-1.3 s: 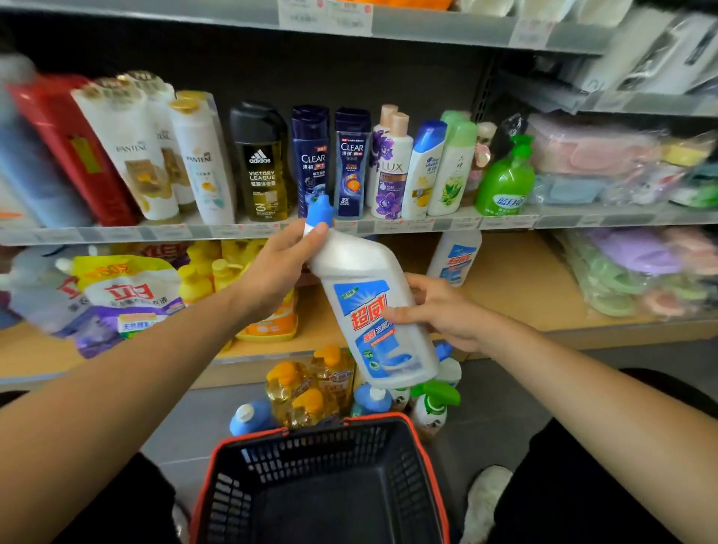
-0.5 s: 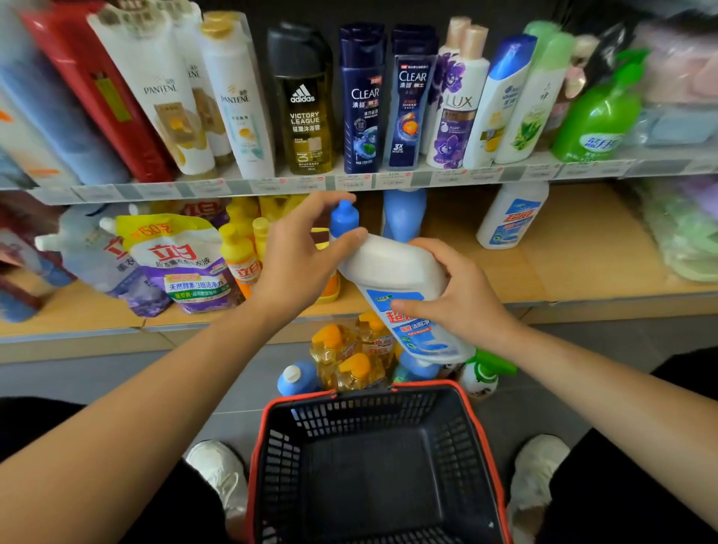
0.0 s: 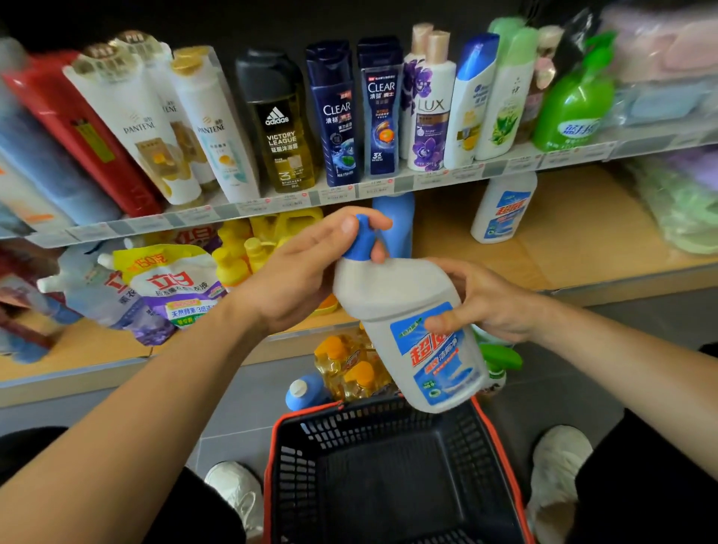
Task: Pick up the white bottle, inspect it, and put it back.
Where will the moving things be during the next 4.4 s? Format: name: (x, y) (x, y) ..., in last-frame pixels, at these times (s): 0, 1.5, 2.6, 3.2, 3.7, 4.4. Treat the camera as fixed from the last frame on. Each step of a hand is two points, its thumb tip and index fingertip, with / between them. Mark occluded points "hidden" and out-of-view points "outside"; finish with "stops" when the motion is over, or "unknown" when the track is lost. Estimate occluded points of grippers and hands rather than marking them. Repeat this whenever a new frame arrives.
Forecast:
white cleaner bottle with blue cap: (409, 325) (410, 322) (426, 291) (427, 266) (416, 306) (408, 310)
left hand: (358, 221)/(393, 228) (372, 244)/(362, 230) (404, 313)/(405, 284) (392, 294)/(371, 282) (427, 312)/(401, 272) (408, 268)/(408, 277)
right hand: (426, 328)/(396, 279) (414, 324)/(407, 275) (432, 285)/(432, 250) (458, 263)/(452, 287) (423, 341)/(409, 264) (414, 343)/(412, 281)

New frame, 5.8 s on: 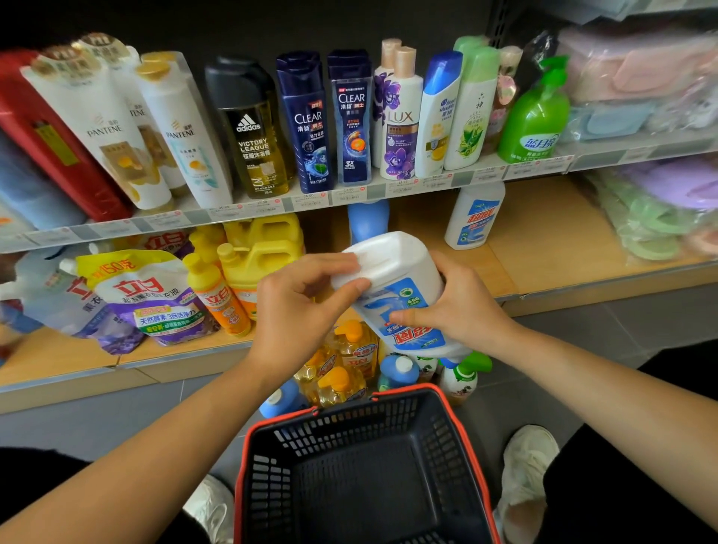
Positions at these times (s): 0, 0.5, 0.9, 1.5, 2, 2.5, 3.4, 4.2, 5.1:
white cleaner bottle with blue cap: (399, 297) (405, 288) (399, 271) (391, 317) (395, 313) (403, 308) (503, 270) (520, 357) (507, 371)
left hand: (357, 280)/(352, 260) (384, 330)/(371, 277) (379, 316)/(356, 288) (399, 336)/(386, 285) (323, 283)/(325, 263) (338, 276)/(337, 249) (428, 297)/(426, 275) (418, 356)/(415, 341) (430, 322)/(415, 306)
right hand: (393, 316)/(403, 267) (404, 284)/(410, 249) (428, 263)/(459, 197) (404, 347)/(399, 300) (409, 338)/(407, 299) (411, 333)/(412, 292) (504, 280)/(519, 243) (513, 355)/(545, 350) (498, 267)/(512, 257)

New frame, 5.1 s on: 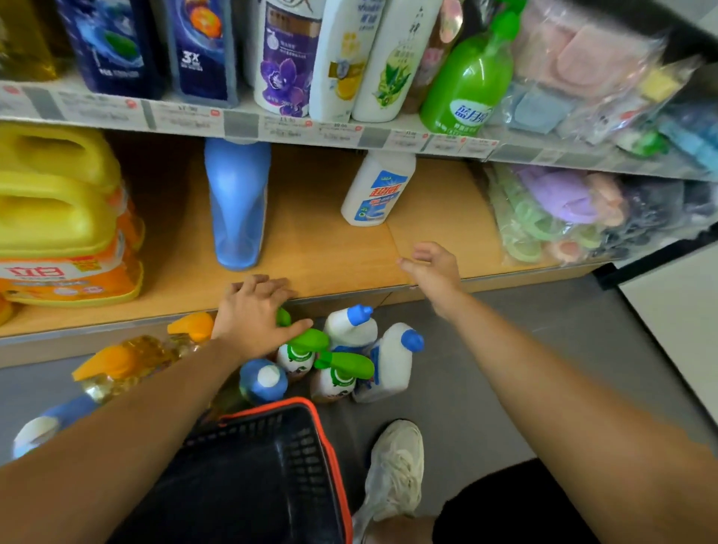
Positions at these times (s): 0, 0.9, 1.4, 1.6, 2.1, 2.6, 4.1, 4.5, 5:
white cleaner bottle with blue cap: (378, 187) (358, 194) (369, 220) (368, 249) hidden hidden (69, 501) (27, 527) hidden
left hand: (309, 320)/(294, 293) (308, 321)/(289, 301) (297, 313)/(295, 290) (291, 287)/(291, 266) (189, 157)/(208, 137) outside/(37, 111) outside outside/(14, 114) (218, 438)/(231, 373)
right hand: (396, 258)/(412, 247) (350, 216)/(370, 202) (361, 254)/(382, 233) (368, 272)/(386, 245) (324, 322)/(328, 246) (203, 409)/(199, 323) (189, 389)/(202, 292) (194, 385)/(203, 294) (252, 329)/(261, 279)

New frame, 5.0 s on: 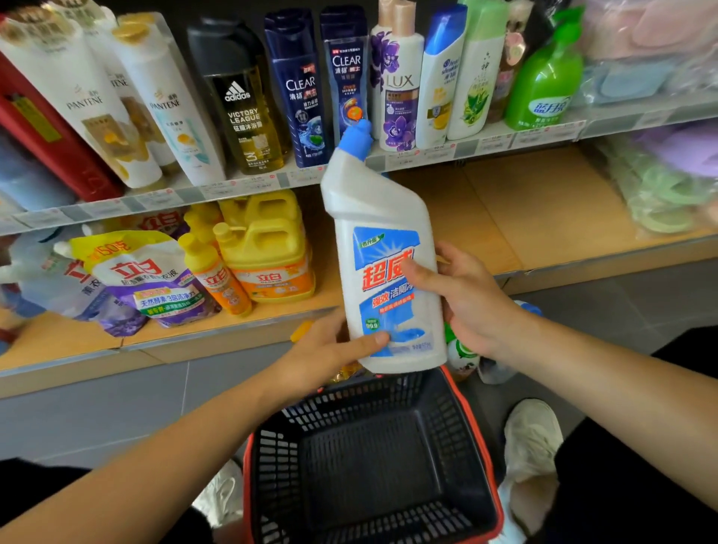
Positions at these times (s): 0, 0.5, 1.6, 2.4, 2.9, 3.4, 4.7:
white cleaner bottle with blue cap: (385, 264) (395, 260) (366, 331) (384, 309) (374, 308) (380, 300) (368, 286)
left hand: (391, 336)/(390, 311) (357, 315)/(346, 289) (380, 304)/(373, 296) (369, 308)/(367, 292) (360, 292)/(333, 271) (317, 274)/(328, 253) (350, 320)/(339, 286)
right hand: (404, 269)/(401, 251) (420, 273)/(408, 280) (376, 367)/(373, 308) (378, 341)/(385, 282) (379, 336)/(386, 276) (381, 328)/(389, 272) (391, 268)/(401, 179)

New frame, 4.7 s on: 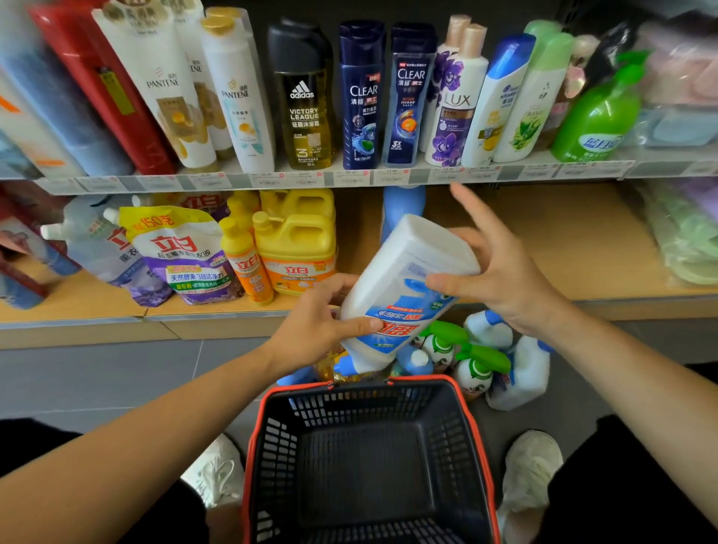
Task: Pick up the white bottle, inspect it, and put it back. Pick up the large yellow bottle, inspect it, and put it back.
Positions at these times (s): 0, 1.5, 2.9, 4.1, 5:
white cleaner bottle with blue cap: (404, 292) (367, 346) (394, 373) stops
large yellow detergent jug with orange label: (297, 254) (297, 254) (297, 254) (373, 263) (421, 283)
left hand: (379, 323)/(371, 288) (351, 303)/(349, 308) (317, 365)/(320, 325) (334, 215)/(337, 204) (370, 236)/(379, 213)
right hand: (430, 278)/(450, 194) (374, 345)/(350, 312) (324, 260)/(329, 228) (369, 216)/(373, 199) (446, 237)/(439, 216)

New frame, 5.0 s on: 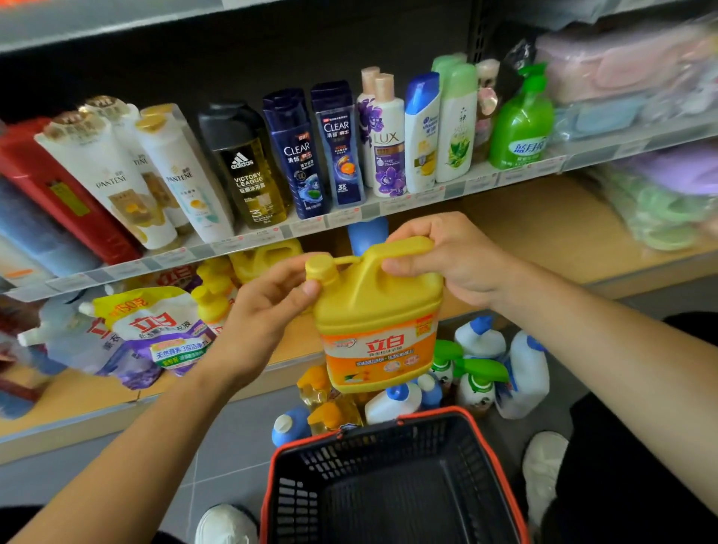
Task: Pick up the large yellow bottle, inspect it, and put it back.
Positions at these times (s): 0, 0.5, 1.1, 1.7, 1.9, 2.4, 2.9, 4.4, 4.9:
large yellow detergent jug with orange label: (378, 317) (386, 318) (391, 316) (375, 319) (371, 323) (380, 290) (379, 277) (364, 348) (372, 351)
left hand: (319, 284)/(327, 259) (329, 262)/(340, 241) (349, 274)/(350, 274) (322, 269)/(331, 239) (306, 269)/(327, 253) (352, 373)/(346, 331) (341, 337)/(323, 289) (377, 338)/(353, 298) (362, 344)/(357, 309)
right hand: (389, 270)/(383, 251) (405, 254)/(393, 236) (372, 278)/(380, 257) (387, 262)/(382, 240) (385, 263)/(380, 242) (417, 219)/(410, 212) (449, 210)/(438, 222) (361, 383)/(358, 314) (363, 380)/(364, 318)

